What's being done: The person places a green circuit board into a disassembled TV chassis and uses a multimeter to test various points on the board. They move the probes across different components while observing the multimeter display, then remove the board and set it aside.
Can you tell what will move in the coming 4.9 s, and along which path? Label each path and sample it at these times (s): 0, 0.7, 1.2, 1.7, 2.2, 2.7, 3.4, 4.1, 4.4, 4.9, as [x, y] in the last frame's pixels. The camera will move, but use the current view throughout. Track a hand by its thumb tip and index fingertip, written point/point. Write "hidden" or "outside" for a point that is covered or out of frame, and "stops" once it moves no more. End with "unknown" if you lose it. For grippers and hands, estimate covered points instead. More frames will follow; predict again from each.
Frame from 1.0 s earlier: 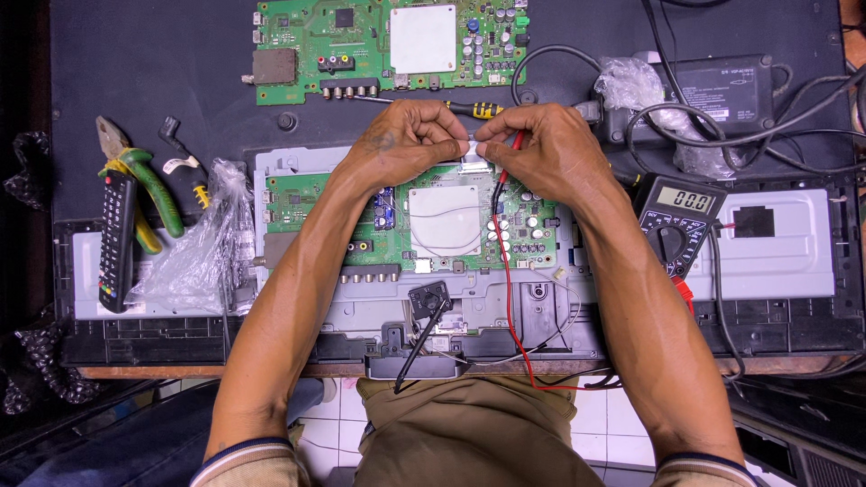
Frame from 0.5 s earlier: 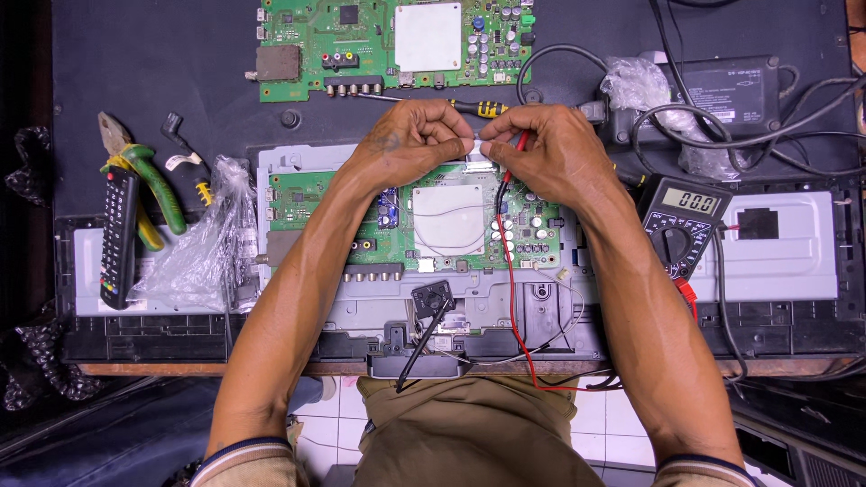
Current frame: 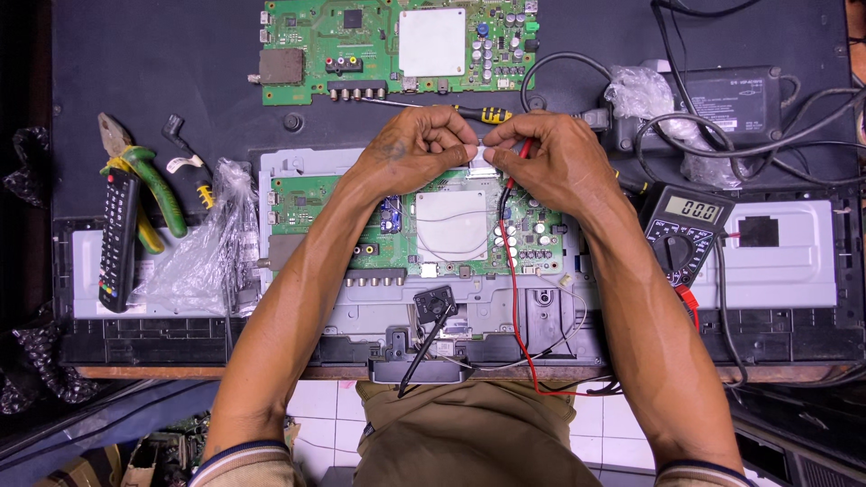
left hand: [471, 157]/[477, 147] [471, 157]/[477, 147] [471, 156]/[477, 145] [474, 158]/[479, 146] [476, 164]/[480, 146] [476, 163]/[479, 147] [477, 164]/[479, 151] [479, 185]/[474, 152] stops

